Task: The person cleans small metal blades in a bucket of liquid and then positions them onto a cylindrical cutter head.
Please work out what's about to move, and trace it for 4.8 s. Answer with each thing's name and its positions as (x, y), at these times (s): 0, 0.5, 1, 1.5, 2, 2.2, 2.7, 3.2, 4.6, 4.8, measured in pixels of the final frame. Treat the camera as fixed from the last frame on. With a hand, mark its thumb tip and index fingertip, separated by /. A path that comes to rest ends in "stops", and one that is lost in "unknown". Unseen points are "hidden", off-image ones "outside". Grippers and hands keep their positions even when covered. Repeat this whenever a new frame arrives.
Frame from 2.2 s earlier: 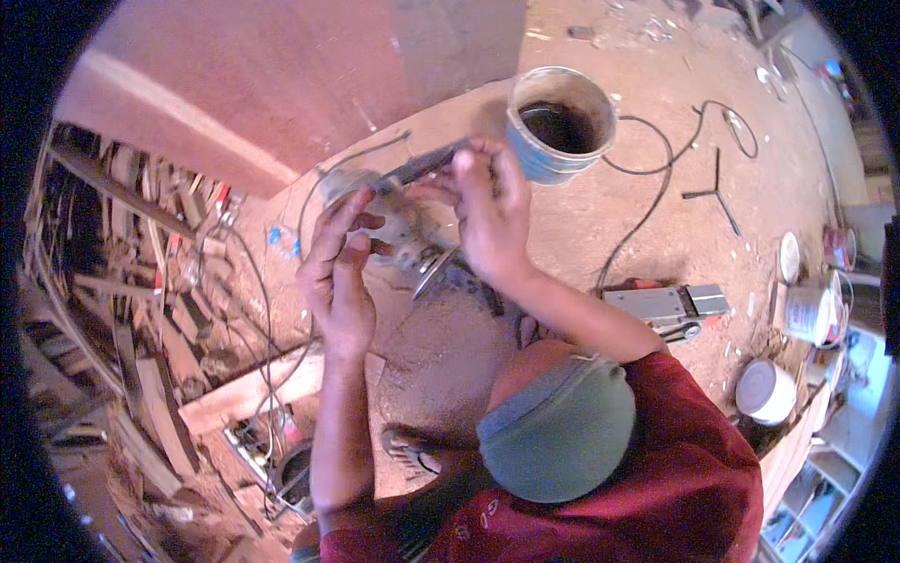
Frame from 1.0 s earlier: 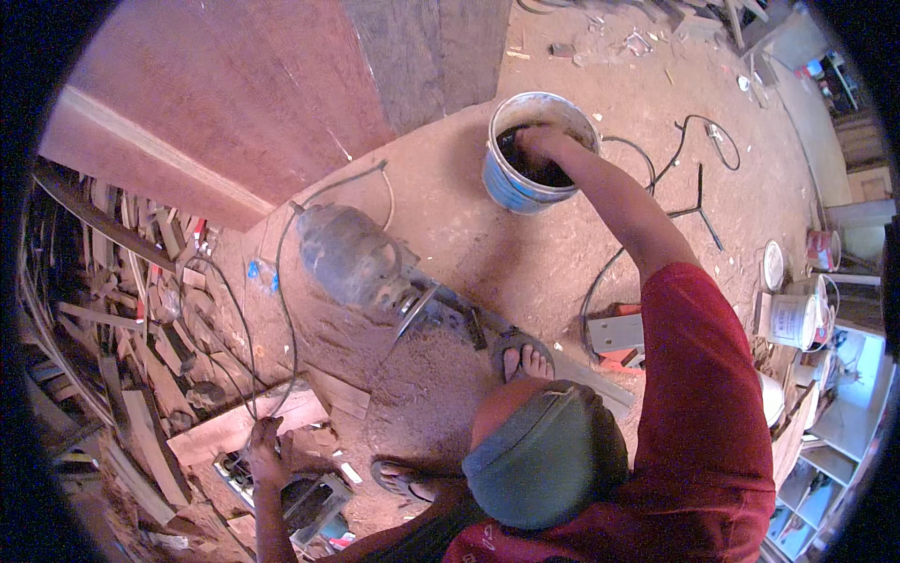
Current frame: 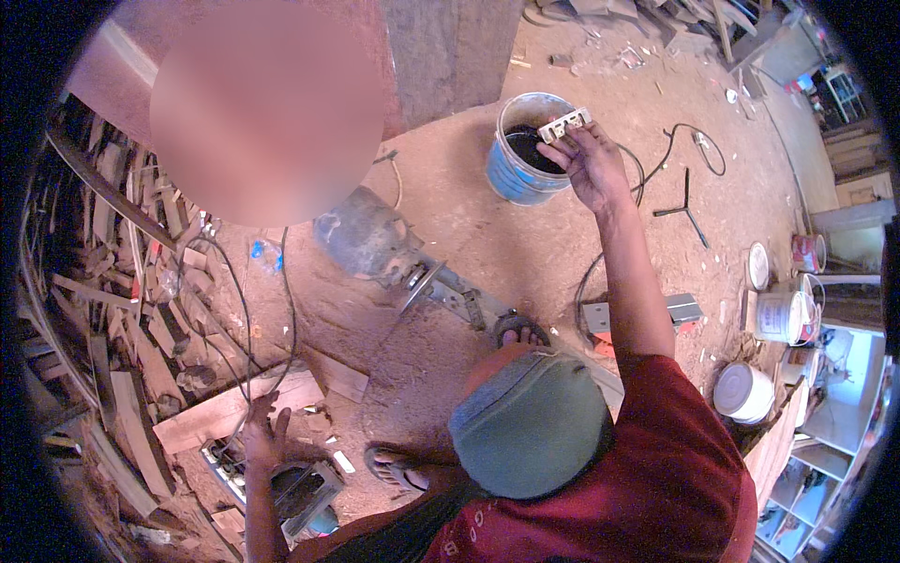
slotted metal planer blade: (564, 125) (496, 130) (93, 375) (98, 403) (92, 404) (91, 403) (99, 411) (101, 417) (87, 399) (71, 401)
left hand: (285, 413)/(274, 395) (289, 370)/(278, 338) (125, 411)/(124, 397) (142, 428)/(137, 428) (134, 429)/(129, 428) (135, 427)/(127, 426) (138, 428)/(128, 426) (138, 431)/(131, 431) (115, 437)/(116, 424) (103, 451)/(90, 433)
right hand: (573, 126)/(566, 121) (499, 136)/(499, 122) (90, 388)/(91, 370) (105, 470)/(103, 440) (88, 448)/(101, 440) (78, 437)/(98, 436) (66, 424)/(90, 417) (63, 420)/(88, 420) (73, 375)/(68, 343) (62, 367)/(59, 348)

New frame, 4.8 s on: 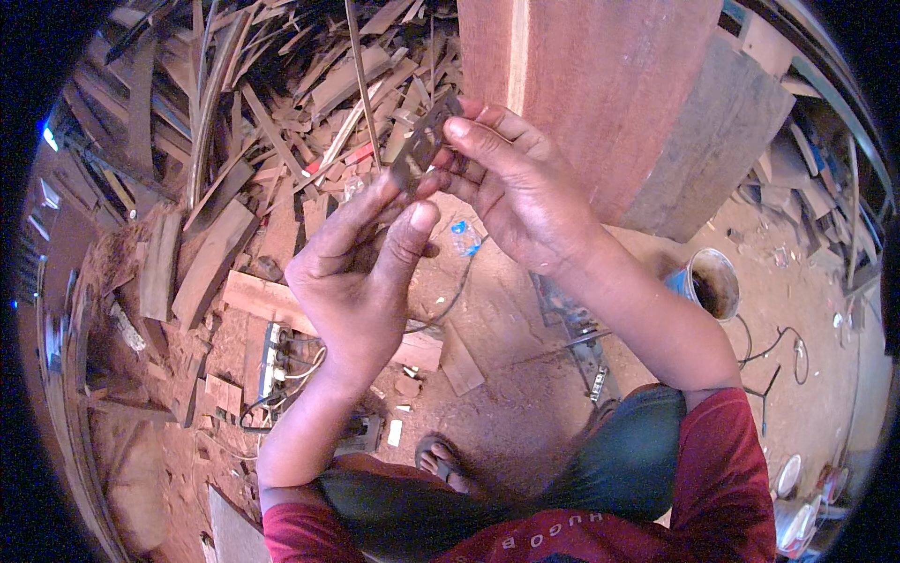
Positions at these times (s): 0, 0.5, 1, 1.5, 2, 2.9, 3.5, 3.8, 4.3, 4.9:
slotted metal planer blade: (426, 142) (463, 106) (464, 100) (446, 98) (450, 78) (454, 75) (445, 85) (411, 56) (392, 101) (401, 96)
left hand: (422, 202)/(412, 179) (464, 162)/(442, 119) (468, 160)/(448, 114) (453, 154)/(432, 110) (467, 142)/(441, 96) (470, 136)/(443, 88) (455, 146)/(427, 101) (343, 103)/(358, 86) (357, 95)/(381, 83) (358, 89)/(388, 75)
right hand: (462, 122)/(444, 110) (486, 89)/(447, 92) (491, 84)/(452, 85) (480, 79)/(440, 82) (487, 70)/(431, 61) (484, 67)/(428, 58) (478, 66)/(430, 63) (485, 59)/(469, 33) (413, 170)/(425, 129) (430, 167)/(435, 119)

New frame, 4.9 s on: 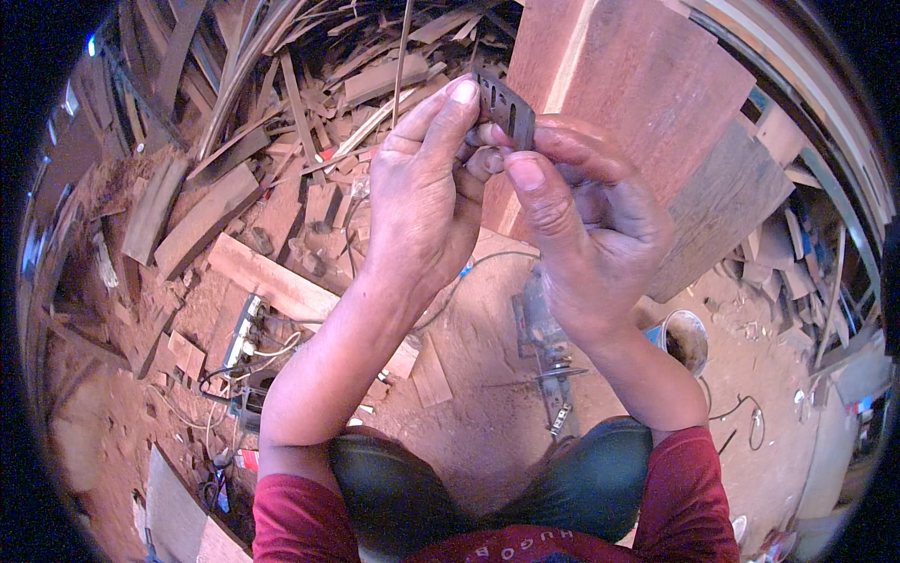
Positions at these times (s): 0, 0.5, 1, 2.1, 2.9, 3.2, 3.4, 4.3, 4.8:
slotted metal planer blade: (505, 110) (672, 281) (698, 320) (675, 335) (572, 368) (570, 370) (570, 369) (548, 405) (538, 393)
left hand: (462, 89)/(486, 88) (569, 78)/(582, 77) (524, 178)/(515, 171) (434, 247)/(430, 245) (451, 189)/(452, 178) (462, 190)/(461, 184) (474, 198)/(474, 193) (540, 405)/(538, 401) (526, 396)/(524, 393)
right hand: (521, 173)/(539, 138) (657, 89)/(664, 66) (699, 318)/(697, 316) (680, 337)/(677, 332) (592, 374)/(593, 367) (587, 377)/(588, 370) (586, 377)/(585, 370) (559, 407)/(561, 401) (553, 397)/(552, 392)

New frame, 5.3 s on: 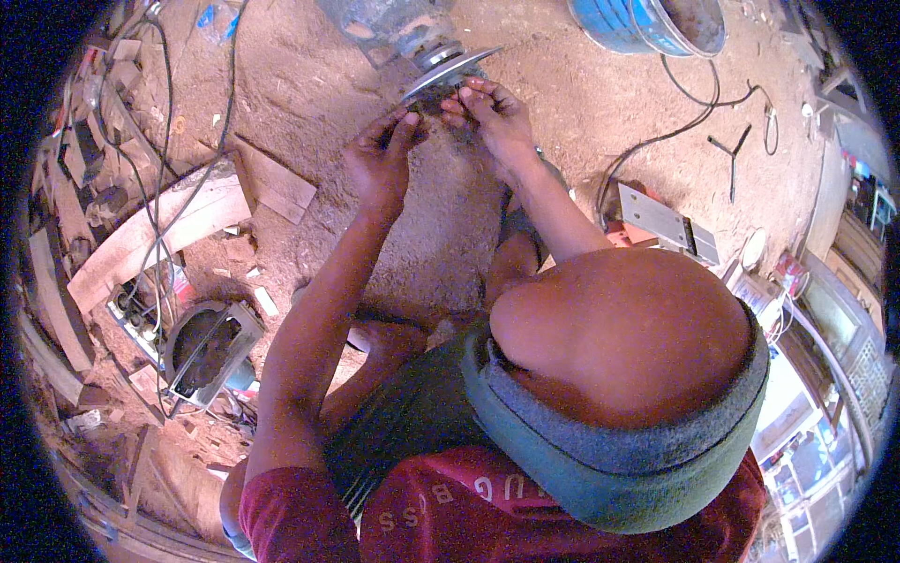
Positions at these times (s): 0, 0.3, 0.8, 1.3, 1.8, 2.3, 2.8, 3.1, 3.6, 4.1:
slotted metal planer blade: (437, 101) (435, 99) (433, 98) (433, 96) (434, 96) (433, 97) (428, 97) (424, 99) (419, 101) (414, 104)
left hand: (414, 120)/(411, 116) (411, 117)/(408, 111) (410, 114)/(406, 111) (410, 112)/(406, 109) (410, 111)/(408, 109) (410, 112)/(407, 110) (404, 114)/(402, 111) (401, 116)/(400, 113) (393, 119)/(392, 115) (388, 124)/(387, 121)
right hand: (467, 91)/(464, 85) (464, 89)/(463, 86) (464, 88)/(462, 85) (463, 86)/(461, 84) (463, 87)/(463, 85) (463, 89)/(461, 88) (460, 88)/(459, 89) (456, 90)/(457, 91) (450, 91)/(453, 94) (444, 94)/(445, 95)

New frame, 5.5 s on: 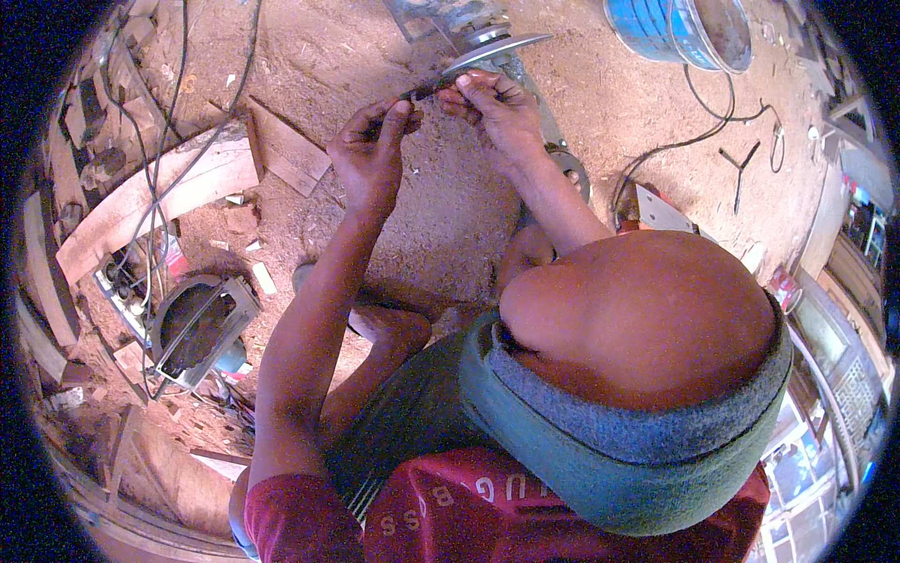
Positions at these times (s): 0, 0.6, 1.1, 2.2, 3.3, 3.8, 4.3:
slotted metal planer blade: (432, 89) (424, 92) (417, 95) (414, 98) (433, 89) (439, 86) (449, 82)
left hand: (404, 106)/(403, 105) (393, 111)/(394, 109) (387, 118)/(386, 114) (385, 121)/(385, 117) (402, 108)/(403, 106) (411, 104)/(412, 102) (419, 99)/(418, 98)

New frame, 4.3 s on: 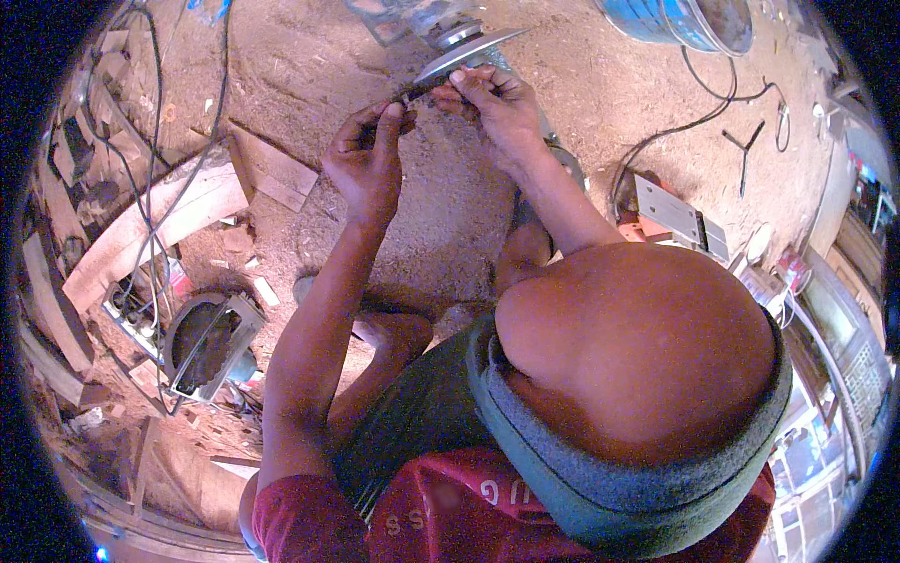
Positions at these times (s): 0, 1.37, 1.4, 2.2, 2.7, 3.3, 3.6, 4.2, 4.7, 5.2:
slotted metal planer blade: (426, 86) (443, 77) (443, 77) (440, 80) (434, 83) (424, 86) (420, 89) (410, 93) (403, 97) (400, 100)
left hand: (395, 108)/(395, 106) (417, 96)/(414, 93) (417, 96)/(414, 93) (415, 98)/(412, 94) (406, 102)/(405, 100) (396, 109)/(395, 106) (392, 112)/(389, 108) (380, 118)/(380, 115) (373, 125)/(374, 121) (367, 130)/(370, 125)
right hand: (459, 78)/(461, 82) (478, 70)/(475, 68) (478, 71)/(475, 68) (477, 72)/(474, 69) (470, 74)/(469, 73) (459, 77)/(455, 75) (455, 78)/(453, 75) (447, 82)/(444, 79) (441, 86)/(437, 82) (435, 90)/(434, 85)

